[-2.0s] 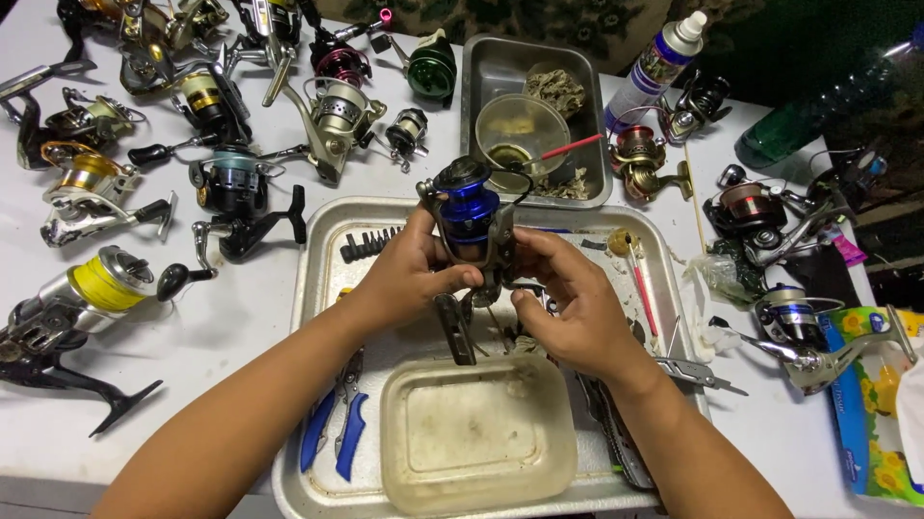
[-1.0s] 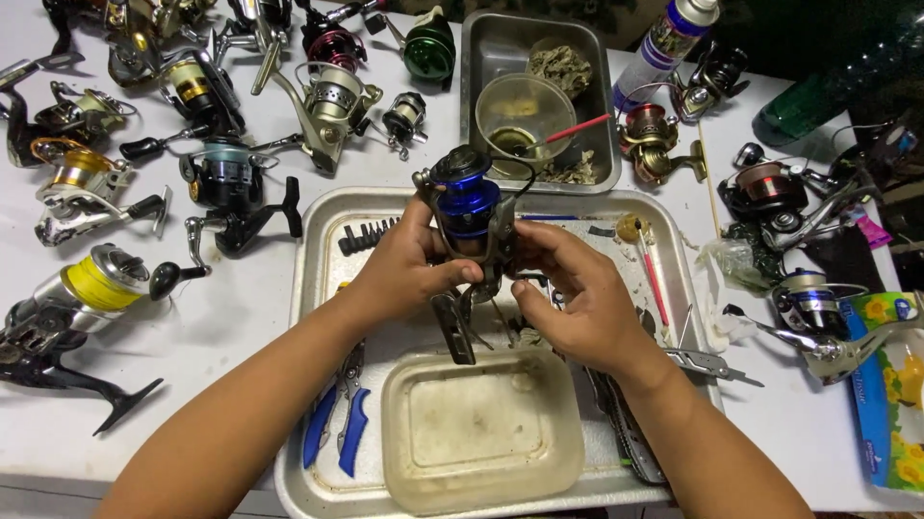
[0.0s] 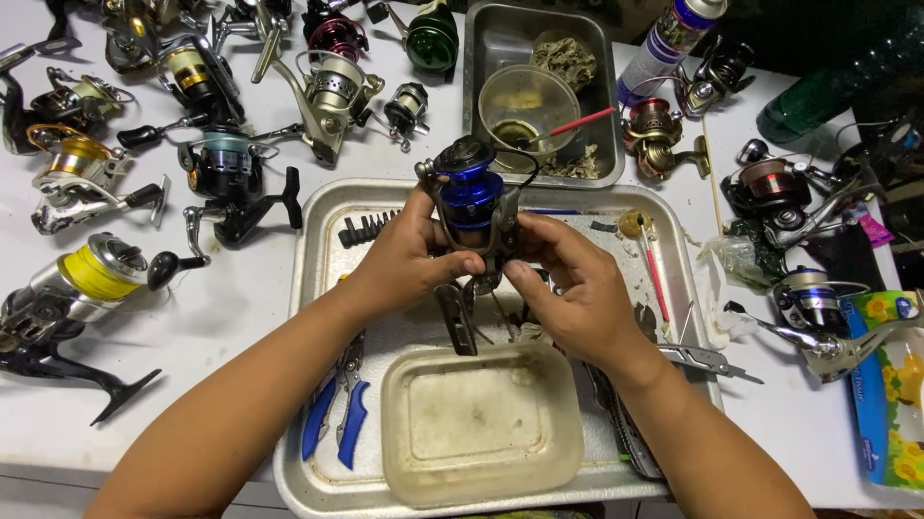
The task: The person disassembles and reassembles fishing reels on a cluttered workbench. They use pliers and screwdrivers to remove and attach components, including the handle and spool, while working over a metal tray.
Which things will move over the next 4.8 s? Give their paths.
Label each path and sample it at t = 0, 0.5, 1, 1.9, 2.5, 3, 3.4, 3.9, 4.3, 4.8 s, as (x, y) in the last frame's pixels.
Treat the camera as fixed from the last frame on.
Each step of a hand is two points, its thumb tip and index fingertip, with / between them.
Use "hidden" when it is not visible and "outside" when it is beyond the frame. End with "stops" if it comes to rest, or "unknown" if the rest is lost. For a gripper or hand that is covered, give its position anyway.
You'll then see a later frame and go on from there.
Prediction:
blue-spool spinning reel: (472, 216) (472, 214) (472, 214) (473, 212) (474, 205) (474, 205) (475, 204) (474, 204) (473, 204) (457, 187)
left hand: (474, 263)/(456, 180) (470, 262)/(451, 181) (472, 263)/(453, 182) (481, 264)/(458, 179) (479, 256)/(457, 179) (486, 261)/(464, 185) (483, 258)/(462, 183) (483, 258)/(462, 183) (482, 257)/(460, 184) (473, 241)/(449, 188)
right hand: (523, 268)/(524, 216) (526, 273)/(524, 213) (531, 272)/(521, 216) (528, 270)/(524, 214) (517, 270)/(514, 214) (516, 265)/(516, 213) (517, 270)/(519, 214) (521, 268)/(519, 214) (512, 263)/(515, 213) (538, 251)/(551, 226)

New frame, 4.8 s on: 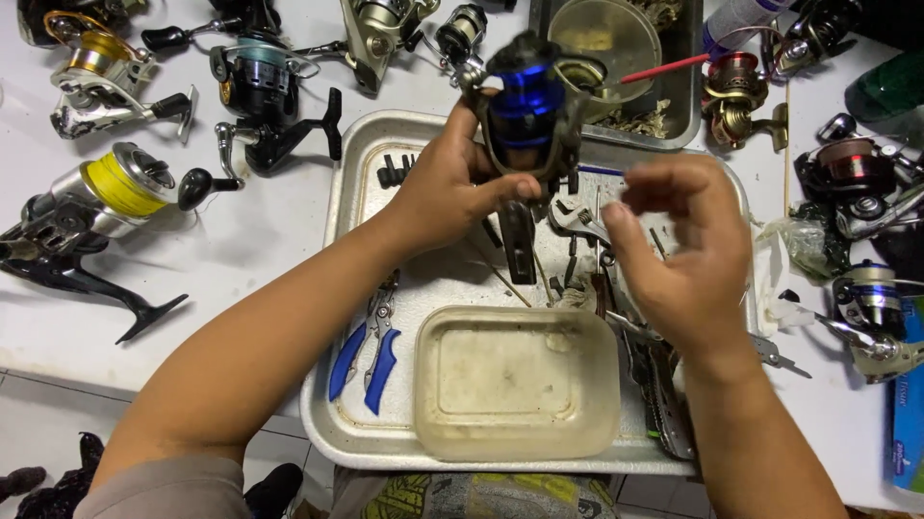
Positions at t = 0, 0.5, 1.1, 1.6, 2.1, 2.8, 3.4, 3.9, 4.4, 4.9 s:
blue-spool spinning reel: (525, 127) (469, 73) (475, 83) (475, 83) (470, 79) (469, 78) (469, 78) (460, 69) (459, 69) (465, 74)
small black handle screw cap: hidden (542, 113) (540, 109) (538, 108) (535, 104) (534, 106) (534, 103) (527, 95) stops
left hand: (539, 191)/(511, 129) (498, 115)/(468, 75) (491, 109)/(467, 81) (490, 108)/(464, 70) (486, 108)/(461, 68) (487, 108)/(459, 69) (488, 109)/(459, 83) (477, 101)/(452, 74) stops
right hand: (613, 210)/(634, 183) (516, 320)/(506, 309) (527, 308)/(517, 300) (527, 308)/(519, 301) (525, 308)/(519, 300) (508, 314)/(515, 295) (503, 331)/(460, 308) (485, 329)/(487, 311) (547, 315)/(536, 319) (505, 349)/(521, 334)

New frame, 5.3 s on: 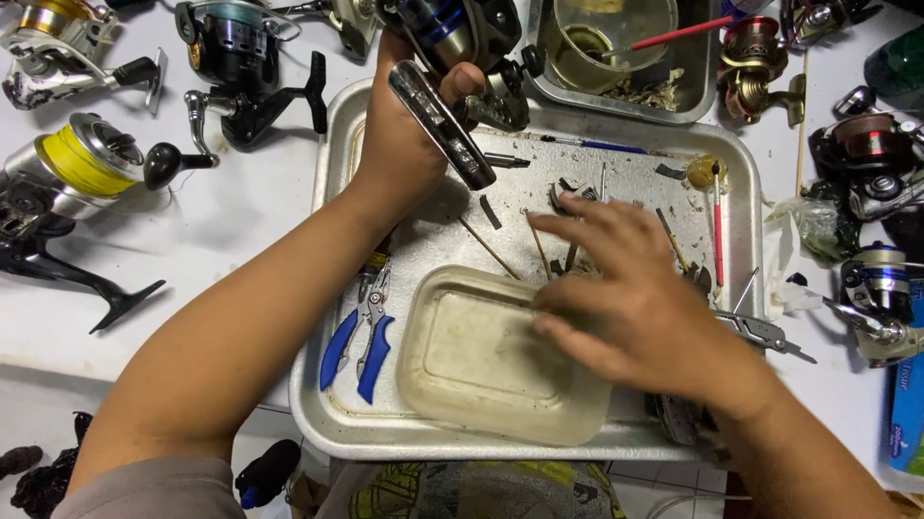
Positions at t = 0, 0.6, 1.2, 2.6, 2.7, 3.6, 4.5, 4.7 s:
blue-spool spinning reel: (462, 36) (520, 114) (539, 138) (520, 103) (507, 85) (459, 40) (490, 71) (505, 78)
small black handle screw cap: (533, 61) (585, 161) (603, 177) (671, 185) (659, 232) (540, 293) stops
left hand: (480, 63)/(448, 28) (532, 185)/(500, 87) (540, 215)/(514, 78) (528, 181)/(490, 55) (526, 161)/(496, 60) (470, 90)/(453, 12) (485, 130)/(489, 41) (471, 141)/(524, 103)
right hand: (537, 327)/(538, 307) (593, 192)/(595, 147) (579, 207)/(606, 170) (658, 203)/(664, 180) (648, 257)/(642, 228) (638, 291)/(642, 270) (601, 205)/(602, 173) (544, 234)/(569, 152)

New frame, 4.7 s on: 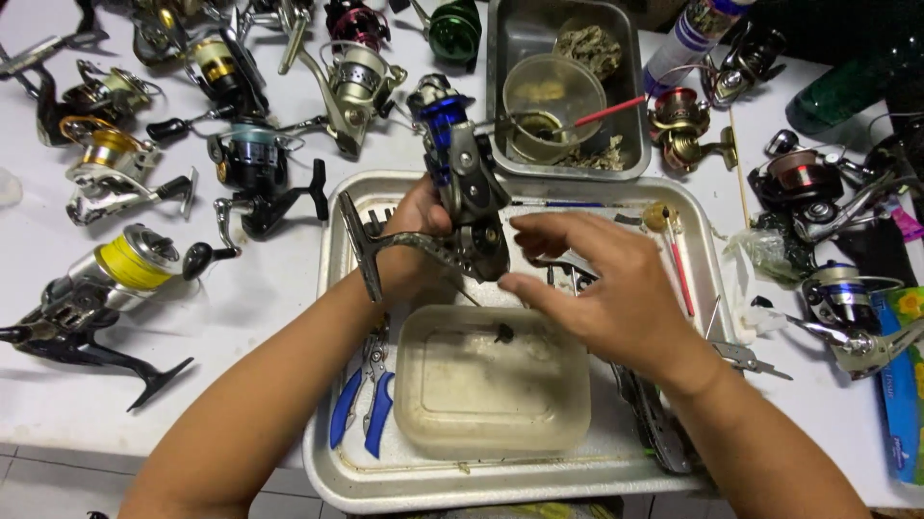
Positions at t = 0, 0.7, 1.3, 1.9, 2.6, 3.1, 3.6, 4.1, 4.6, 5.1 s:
blue-spool spinning reel: (462, 170) (521, 220) (542, 218) (591, 189) (606, 176) (561, 211) (503, 253) (482, 243) (467, 243) (469, 243)
reel crank handle with black knob: hidden hidden (481, 258) (455, 220) (527, 367) (501, 360) stops
left hand: (438, 221)/(483, 184) (520, 283)/(531, 205) (535, 276)/(512, 163) (494, 238)/(484, 204) (520, 383)/(527, 352) (480, 397)/(519, 370) (492, 273)/(502, 220) (480, 288)/(488, 206) (487, 298)/(480, 193) (485, 295)/(474, 195)
right hand: (503, 287)/(515, 221) (517, 308)/(556, 166) (525, 300)/(581, 180) (555, 276)/(629, 159) (566, 266)/(651, 147) (529, 306)/(609, 184) (493, 351)/(560, 221) (515, 305)/(526, 283) (512, 286)/(523, 269) (506, 286)/(521, 269)

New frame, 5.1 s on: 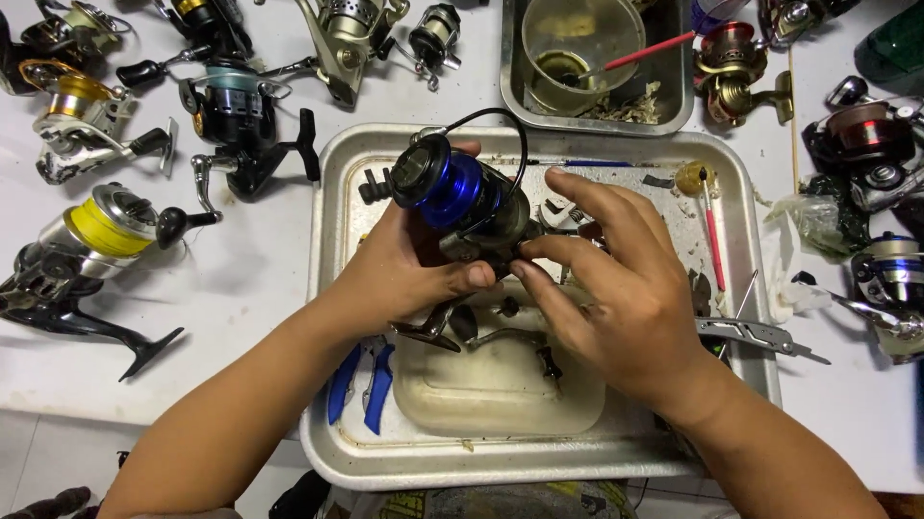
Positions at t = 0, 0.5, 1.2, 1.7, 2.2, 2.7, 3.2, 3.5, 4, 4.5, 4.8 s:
blue-spool spinning reel: (474, 212) (468, 205) (470, 217) (460, 211) (421, 164) (425, 162) (424, 168) (424, 166) (427, 161) (425, 159) (422, 156)
left hand: (490, 276)/(481, 153) (482, 270)/(476, 150) (484, 278)/(480, 154) (461, 258)/(467, 149) (416, 202)/(416, 115) (414, 206)/(419, 117) (420, 211)/(431, 129) (418, 212)/(426, 120) (417, 209)/(421, 117) (417, 208)/(418, 119) (410, 201)/(414, 116)
right hand: (515, 262)/(533, 243) (517, 259)/(536, 234) (522, 264)/(527, 243) (546, 263)/(546, 256) (538, 323)/(541, 328) (557, 345)/(545, 337) (567, 400)/(560, 382) (609, 378)/(600, 362) (651, 335)/(653, 311) (658, 311)/(658, 303) (680, 313)/(654, 300)

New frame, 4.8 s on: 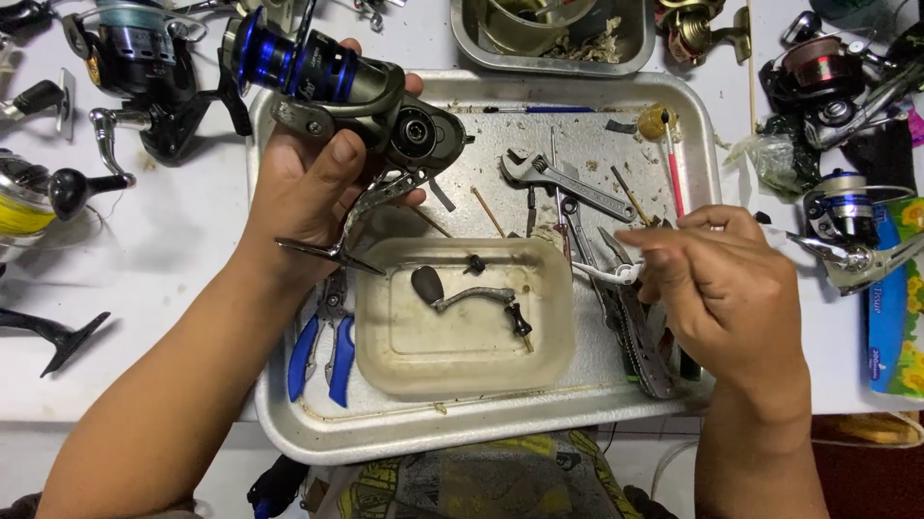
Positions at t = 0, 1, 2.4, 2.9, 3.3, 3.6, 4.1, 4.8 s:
blue-spool spinning reel: (364, 92) (360, 95) (380, 134) (387, 145) (397, 152) (393, 151) (394, 152) (393, 200)
small black handle screw cap: (474, 265) (470, 266) (493, 275) hidden hidden hidden hidden hidden
left hand: (352, 142)/(353, 49) (354, 145)/(351, 51) (365, 187)/(384, 67) (391, 203)/(397, 81) (407, 206)/(402, 85) (405, 214)/(407, 85) (404, 217)/(415, 89) (403, 290)/(414, 93)
right hand: (651, 254)/(624, 245) (510, 295)/(480, 275) (491, 245)/(489, 184) (425, 255)/(425, 213) (415, 251)/(407, 222) (404, 237)/(407, 221) (391, 245)/(375, 220) (427, 274)/(404, 270)

